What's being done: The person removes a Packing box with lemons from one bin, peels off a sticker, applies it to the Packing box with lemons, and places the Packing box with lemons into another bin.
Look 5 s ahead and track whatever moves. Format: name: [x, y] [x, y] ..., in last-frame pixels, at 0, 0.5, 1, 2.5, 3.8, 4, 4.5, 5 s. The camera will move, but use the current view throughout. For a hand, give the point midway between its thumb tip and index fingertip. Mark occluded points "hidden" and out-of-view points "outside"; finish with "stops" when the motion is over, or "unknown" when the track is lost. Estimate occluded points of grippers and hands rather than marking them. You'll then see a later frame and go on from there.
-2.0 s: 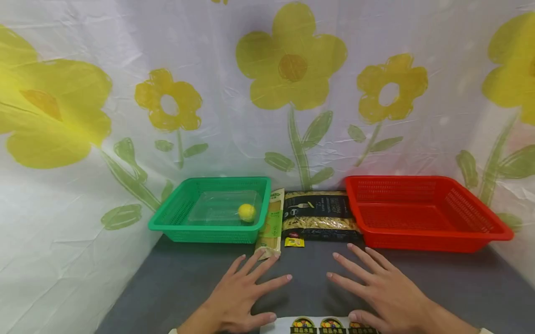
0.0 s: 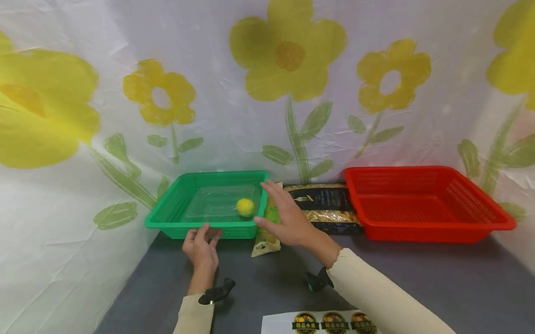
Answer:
clear plastic box with a lemon: [221, 202] [221, 202] [221, 202] [210, 203] [224, 191] [239, 192] [274, 201] [311, 224]
right hand: [252, 200] [232, 191] [233, 186] [231, 200] [260, 178] [276, 182] [312, 194] [346, 217]

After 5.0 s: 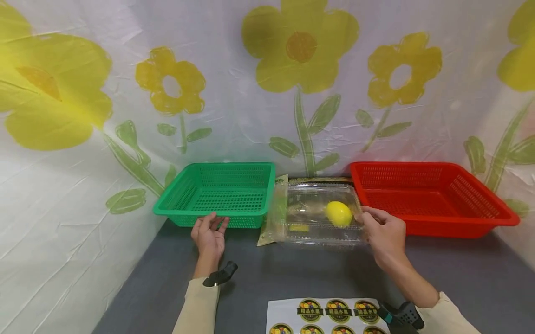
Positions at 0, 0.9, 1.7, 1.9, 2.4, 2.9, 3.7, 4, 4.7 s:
clear plastic box with a lemon: [318, 214] [328, 245] stops
left hand: [207, 214] [208, 214] [211, 213] [220, 217] [254, 243] [282, 297] [288, 323] [289, 321] [291, 315]
right hand: [352, 210] [364, 239] [359, 241] [362, 238] [364, 241] [327, 282] [305, 303] stops

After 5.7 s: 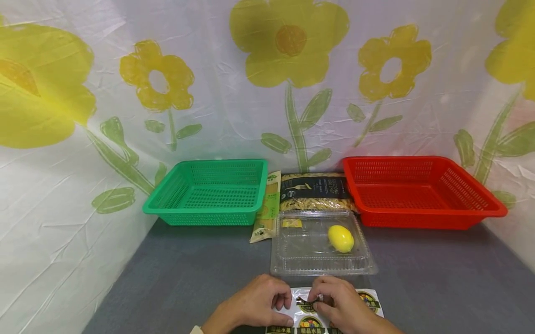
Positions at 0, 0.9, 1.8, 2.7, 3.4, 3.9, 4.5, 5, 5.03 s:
round black and gold sticker: [307, 302] [307, 308] [305, 300] [307, 265] [315, 235] stops
left hand: [283, 313] [283, 313] [284, 308] [295, 264] [303, 237] [305, 234] stops
right hand: [304, 301] [304, 302] [302, 295] [304, 264] [312, 233] [315, 229] stops

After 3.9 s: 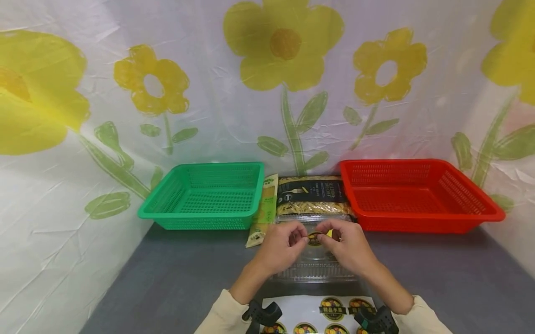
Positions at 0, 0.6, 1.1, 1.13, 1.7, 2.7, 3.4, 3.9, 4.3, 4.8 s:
left hand: [300, 238] [299, 236] [299, 235] [299, 235] [300, 235] [299, 239] [297, 243] [277, 227] [272, 226] [269, 228]
right hand: [310, 233] [311, 232] [310, 231] [310, 231] [311, 234] [309, 234] [322, 215] [364, 193] [397, 187] [437, 189]

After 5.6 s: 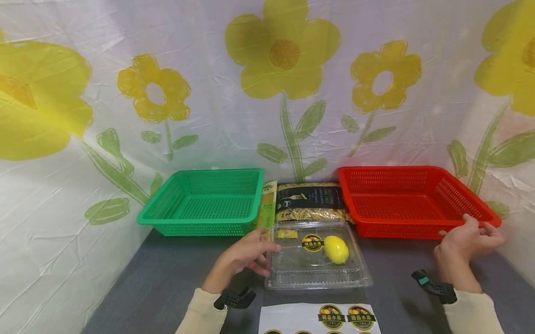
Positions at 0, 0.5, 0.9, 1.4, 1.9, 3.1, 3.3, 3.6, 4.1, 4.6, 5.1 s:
clear plastic box with a lemon: [318, 254] [319, 253] [318, 252] [320, 242] [334, 214] [399, 180] [400, 187] [396, 193] [398, 196] stops
round black and gold sticker: [313, 243] [313, 241] [312, 239] [312, 228] [326, 199] [391, 167] [395, 176] [394, 185] [398, 192] stops
left hand: [267, 236] [269, 235] [267, 233] [265, 225] [279, 201] [351, 178] [354, 182] [353, 186] [358, 185] [358, 192] [357, 199]

